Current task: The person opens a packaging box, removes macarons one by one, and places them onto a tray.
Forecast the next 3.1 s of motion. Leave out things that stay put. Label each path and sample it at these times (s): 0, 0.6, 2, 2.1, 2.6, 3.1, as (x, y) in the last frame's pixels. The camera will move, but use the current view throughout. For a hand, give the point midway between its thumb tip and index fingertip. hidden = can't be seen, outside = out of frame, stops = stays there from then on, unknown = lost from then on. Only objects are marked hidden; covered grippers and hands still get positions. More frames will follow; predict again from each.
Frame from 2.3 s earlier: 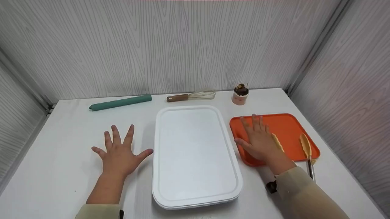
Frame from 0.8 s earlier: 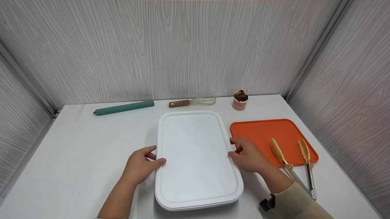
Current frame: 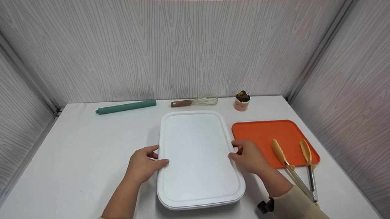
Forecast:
white plastic lid: (199, 156) (198, 151) (193, 146) (191, 145) (191, 149) (178, 145)
left hand: (161, 150) (161, 149) (157, 150) (156, 151) (153, 152) (141, 148)
right hand: (228, 145) (228, 142) (228, 149) (229, 152) (230, 160) (220, 159)

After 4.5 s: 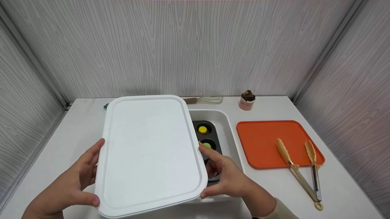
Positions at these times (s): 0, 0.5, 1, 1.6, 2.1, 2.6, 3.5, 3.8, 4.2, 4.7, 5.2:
white plastic lid: (151, 151) (131, 158) (129, 156) (108, 169) (109, 174) (116, 175) (120, 171) (131, 150) stops
left hand: (100, 165) (85, 162) (67, 170) (60, 173) (65, 173) (69, 175) (74, 180) (96, 180) (129, 198) (129, 184) (127, 179)
right hand: (197, 165) (179, 177) (161, 185) (147, 195) (143, 197) (140, 201) unknown

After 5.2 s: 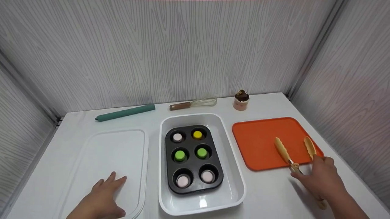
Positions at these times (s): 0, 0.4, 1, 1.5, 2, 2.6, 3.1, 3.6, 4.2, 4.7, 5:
yellow-tipped metal tongs: (305, 167) (305, 167) (306, 166) (308, 161) (302, 152) (266, 142) (230, 156) (218, 164) (206, 170) (205, 166) (205, 166)
left hand: (123, 193) (138, 172) (161, 164) (160, 165) (160, 165) (160, 166) (161, 166) (161, 166) (162, 170) stops
right hand: (300, 164) (304, 173) (301, 167) (309, 157) (302, 150) (265, 142) (232, 153) (217, 162) (205, 167) stops

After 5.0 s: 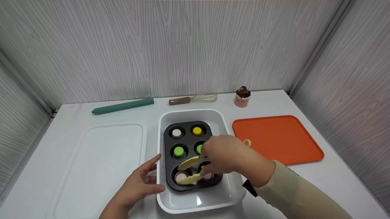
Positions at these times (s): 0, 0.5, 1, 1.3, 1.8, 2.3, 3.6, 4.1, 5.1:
yellow-tipped metal tongs: (205, 164) (203, 167) (204, 165) (215, 155) (255, 119) (265, 121) (266, 119) (249, 121) (203, 146)
pale pink macaron: (181, 178) (181, 176) (181, 175) (187, 162) (228, 119) (241, 120) (244, 126) stops
right hand: (204, 165) (203, 167) (204, 166) (215, 153) (254, 120) (262, 119) (263, 119) (246, 119) (202, 144)

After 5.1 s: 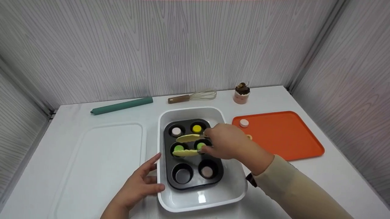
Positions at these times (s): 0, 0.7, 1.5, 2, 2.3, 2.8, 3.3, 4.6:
yellow-tipped metal tongs: (204, 144) (199, 146) (198, 146) (213, 129) (238, 114) (276, 111) (285, 118) (284, 120)
green macaron: (179, 149) (179, 149) (179, 149) (190, 130) (215, 113) (253, 107) (266, 114) hidden
right hand: (202, 142) (198, 147) (196, 146) (215, 129) (237, 111) (272, 113) (282, 120) (281, 123)

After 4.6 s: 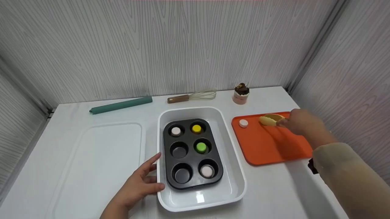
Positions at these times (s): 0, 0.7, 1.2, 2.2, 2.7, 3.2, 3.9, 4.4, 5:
yellow-tipped metal tongs: (283, 121) (284, 112) (254, 108) (200, 124) (195, 125) (191, 128) (203, 116) (249, 104) (294, 111)
pale pink macaron: (175, 131) (175, 131) (175, 131) (175, 131) (175, 131) (175, 129) (183, 117) hidden hidden
right hand: (280, 123) (281, 114) (251, 108) (201, 123) (194, 124) (191, 126) (204, 118) (249, 106) (291, 114)

